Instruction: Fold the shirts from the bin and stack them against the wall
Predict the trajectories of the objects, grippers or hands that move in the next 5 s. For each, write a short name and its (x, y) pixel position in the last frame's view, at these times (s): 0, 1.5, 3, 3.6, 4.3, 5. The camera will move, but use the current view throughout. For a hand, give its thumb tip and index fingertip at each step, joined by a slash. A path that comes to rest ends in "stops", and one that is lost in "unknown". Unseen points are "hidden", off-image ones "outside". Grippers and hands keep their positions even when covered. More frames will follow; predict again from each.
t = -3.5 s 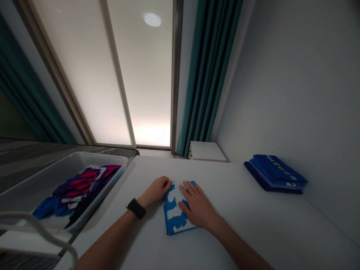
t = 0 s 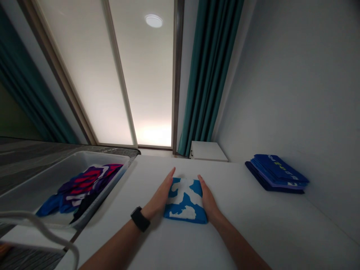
left hand: (172, 179)/(175, 168) (174, 198)/(179, 183) (172, 195)/(176, 182) (171, 193)/(173, 177) (171, 199)/(168, 193) (170, 195)/(168, 184)
right hand: (202, 180)/(198, 176) (178, 211)/(178, 191) (190, 194)/(191, 182) (201, 189)/(199, 180) (199, 184)/(198, 178) (190, 180)/(191, 175)

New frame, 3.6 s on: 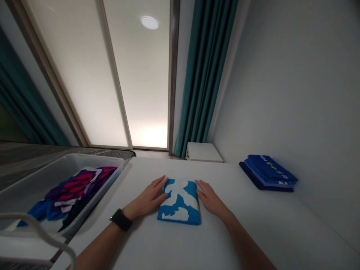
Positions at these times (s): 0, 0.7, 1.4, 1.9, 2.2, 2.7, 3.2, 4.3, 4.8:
light blue shirt with white pattern: (180, 200) (180, 201) (179, 199) (183, 196) (194, 190) (223, 194) (250, 190) (271, 157) (272, 160)
left hand: (166, 195)/(168, 178) (167, 201)/(163, 195) (165, 197)/(164, 186) (180, 180)/(179, 184) (188, 176)/(189, 177) (217, 176)/(215, 178) (240, 172)/(237, 176) (259, 149)/(258, 151) (262, 152)/(259, 152)
right hand: (197, 190)/(195, 181) (195, 185)/(193, 179) (186, 182)/(187, 176) (191, 179)/(189, 170) (202, 173)/(201, 167) (230, 176)/(226, 175) (263, 191)/(253, 186) (296, 164)/(289, 163) (298, 169)/(292, 167)

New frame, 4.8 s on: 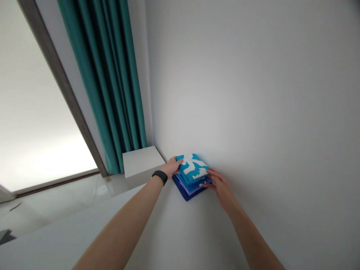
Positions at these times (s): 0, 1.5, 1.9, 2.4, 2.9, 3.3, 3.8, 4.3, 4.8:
left hand: (185, 159)/(184, 159) (189, 179)/(192, 168) (187, 179)/(191, 168) (185, 180)/(191, 168) (181, 178)/(189, 169) (177, 161)/(179, 159) (180, 158)/(178, 161) (184, 158)/(180, 159) (184, 158)/(181, 159)
right hand: (210, 175)/(207, 172) (212, 179)/(211, 170) (209, 176)/(208, 168) (210, 175)/(209, 168) (209, 174)/(208, 166) (209, 172)/(208, 164) (208, 172)/(205, 165) (208, 173)/(205, 165) (210, 172)/(208, 165)

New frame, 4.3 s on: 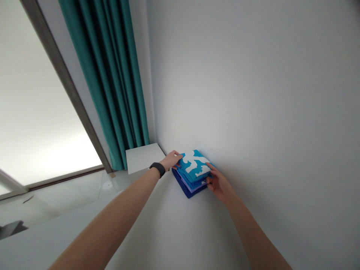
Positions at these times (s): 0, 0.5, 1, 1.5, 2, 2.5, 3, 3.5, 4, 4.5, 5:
left hand: (185, 155)/(181, 156) (185, 156)/(183, 156) (193, 168)/(195, 160) (194, 166)/(190, 157) (199, 172)/(188, 157) (197, 172)/(188, 157) (197, 181)/(190, 161) (190, 188)/(197, 172) (189, 185)/(195, 171) (200, 176)/(200, 173) (200, 178)/(199, 177)
right hand: (209, 171)/(207, 163) (211, 171)/(210, 163) (215, 179)/(214, 170) (201, 170)/(198, 160) (195, 159)/(190, 154) (191, 160)/(189, 154) (194, 160)/(192, 154) (212, 152)/(207, 146) (217, 178)/(211, 170) (216, 176)/(215, 170) (211, 170)/(211, 175)

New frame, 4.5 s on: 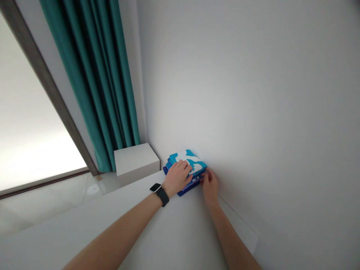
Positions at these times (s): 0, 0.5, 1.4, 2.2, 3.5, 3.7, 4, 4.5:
left hand: (192, 175)/(191, 172) (191, 176)/(190, 176) (185, 174)/(188, 166) (166, 188)/(168, 175) (105, 243)/(109, 245) outside outside outside
right hand: (206, 174)/(205, 169) (201, 168)/(201, 174) unknown

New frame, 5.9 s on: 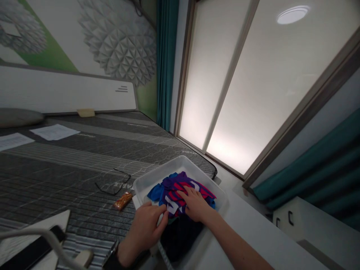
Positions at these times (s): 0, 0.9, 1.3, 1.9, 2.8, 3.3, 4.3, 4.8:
purple shirt with red stripes: (183, 191) (182, 194) (180, 191) (177, 197) (218, 233) outside outside outside
left hand: (167, 212)/(163, 221) (167, 212)/(165, 221) (172, 211)/(169, 180) (165, 168)/(169, 172) (197, 206)/(196, 189) outside outside outside
right hand: (188, 205)/(177, 192) (190, 200)/(185, 185) (187, 186)/(185, 187) (189, 188)/(187, 170) (253, 220)/(267, 244) outside unknown

